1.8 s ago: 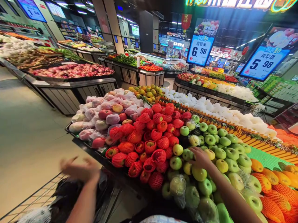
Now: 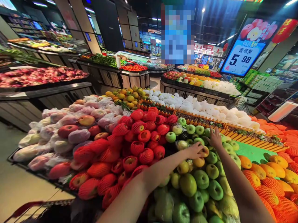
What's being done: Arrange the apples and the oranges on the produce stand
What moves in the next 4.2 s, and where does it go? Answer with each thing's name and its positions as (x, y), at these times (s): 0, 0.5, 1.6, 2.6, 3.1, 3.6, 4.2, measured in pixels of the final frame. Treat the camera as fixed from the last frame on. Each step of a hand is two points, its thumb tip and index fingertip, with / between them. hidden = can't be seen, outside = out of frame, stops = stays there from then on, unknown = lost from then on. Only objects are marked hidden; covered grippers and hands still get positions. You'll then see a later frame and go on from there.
green apple: (171, 137) (171, 137) (171, 137) (171, 137) (171, 137) (172, 135) (154, 135)
black foam net: (171, 149) (174, 160) (163, 150) hidden hidden hidden hidden
yellow-green apple: hidden hidden (164, 151) (185, 164) (179, 168) hidden hidden
left hand: (202, 156)/(203, 150) (167, 172)/(171, 162) (163, 158)/(162, 144) unknown
right hand: (206, 136)/(209, 128) (175, 173)/(178, 167) (171, 156)/(165, 154) (183, 164)/(183, 156) (181, 177)/(175, 166) (181, 147)/(182, 141) unknown

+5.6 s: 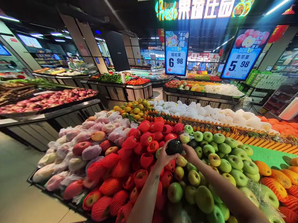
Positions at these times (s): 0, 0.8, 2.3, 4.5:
black foam net: (174, 147) (170, 144) (160, 149) (162, 148)
green apple: (175, 147) (204, 150) hidden hidden
black foam net: (192, 144) (192, 144) (192, 144) (158, 135)
left hand: (178, 154)/(174, 141) (171, 143)/(171, 140) (158, 143)/(156, 146) (152, 137)/(153, 134)

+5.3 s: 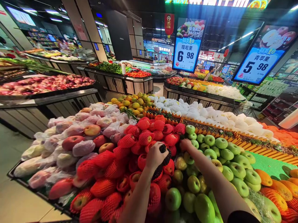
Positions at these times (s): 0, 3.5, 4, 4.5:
left hand: (165, 150)/(164, 148) outside/(138, 213) outside outside
right hand: (181, 152)/(180, 146) outside unknown

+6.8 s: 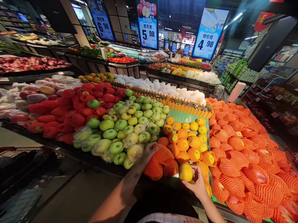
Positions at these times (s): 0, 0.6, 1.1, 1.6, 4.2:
greenish orange: (186, 172) (187, 167) (186, 167) (173, 178) (173, 178)
orange: (170, 168) (173, 176) (169, 168) (164, 158) hidden
orange foam net: (170, 168) (173, 176) (169, 168) (163, 159) (177, 107)
right hand: (183, 182)/(189, 169) (191, 162)/(182, 165) (188, 175)/(185, 160) (176, 172)/(172, 166) (189, 174)/(189, 161)

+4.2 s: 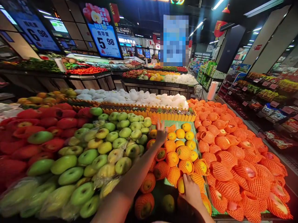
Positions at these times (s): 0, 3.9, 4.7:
orange: (183, 152) (171, 158) (164, 150)
orange foam net: (183, 152) (171, 158) (164, 151)
left hand: (164, 125)/(164, 123) (171, 165)/(170, 151) (166, 158)/(158, 145)
right hand: (183, 194)/(181, 177) (176, 176)/(178, 166) (174, 183)/(168, 165)

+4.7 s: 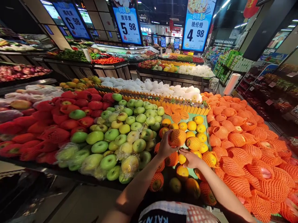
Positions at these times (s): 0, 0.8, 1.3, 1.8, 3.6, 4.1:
orange: (177, 138) (187, 149) (180, 142) (184, 146) hidden hidden
orange foam net: (177, 138) (189, 150) (194, 123) (189, 116) stops
orange: (194, 143) (194, 143) (194, 143) hidden (182, 137) (190, 165)
orange foam net: (194, 143) (194, 143) (194, 143) hidden hidden (219, 216)
left hand: (179, 145)/(172, 132) (187, 160)/(187, 143) (182, 144)/(179, 137) (186, 153)/(187, 142) (180, 137)/(180, 132) (191, 171)/(187, 156)
right hand: (184, 169)/(178, 152) (194, 150)/(195, 151) (199, 118)/(200, 119) unknown

